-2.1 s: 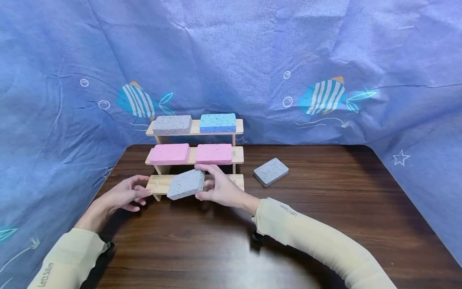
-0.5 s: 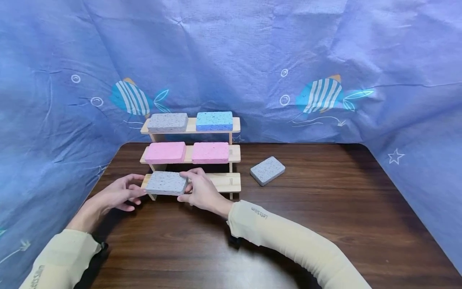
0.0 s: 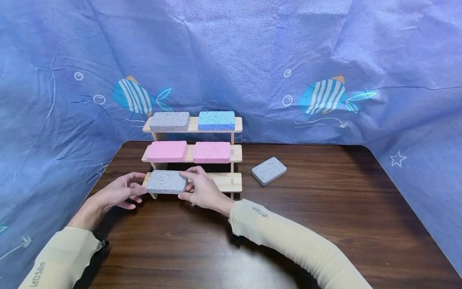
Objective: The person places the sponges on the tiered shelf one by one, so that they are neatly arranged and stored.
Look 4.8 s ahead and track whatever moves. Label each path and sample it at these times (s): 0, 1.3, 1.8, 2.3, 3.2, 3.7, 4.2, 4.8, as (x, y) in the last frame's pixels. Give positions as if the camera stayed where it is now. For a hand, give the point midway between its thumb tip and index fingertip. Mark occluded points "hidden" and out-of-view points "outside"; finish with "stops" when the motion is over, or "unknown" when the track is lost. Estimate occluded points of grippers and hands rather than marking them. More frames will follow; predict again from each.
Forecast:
right hand: (177, 185) (183, 188) (212, 182) (263, 152) (279, 165) (276, 172) (275, 175) (273, 177)

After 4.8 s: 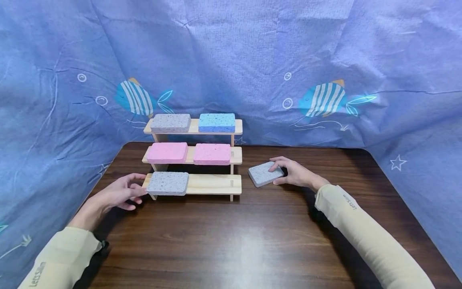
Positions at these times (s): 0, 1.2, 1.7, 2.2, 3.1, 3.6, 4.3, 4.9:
gray sponge: (266, 173) (265, 174) (269, 170) (268, 168) (250, 168) (243, 169) (227, 179) (222, 178)
right hand: (273, 179) (273, 178) (277, 175) (277, 172) (265, 175) (258, 176) (240, 184) (234, 184)

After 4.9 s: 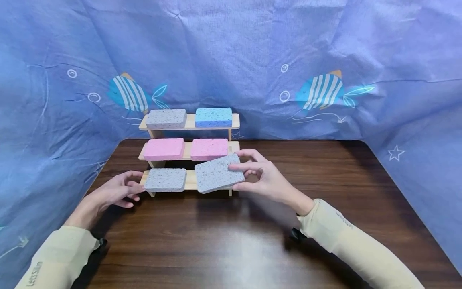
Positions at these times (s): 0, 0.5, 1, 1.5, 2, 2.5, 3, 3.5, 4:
gray sponge: (219, 173) (219, 172) (220, 176) (217, 179) (214, 177) (213, 178) stops
right hand: (232, 179) (230, 177) (229, 179) (225, 182) (223, 183) stops

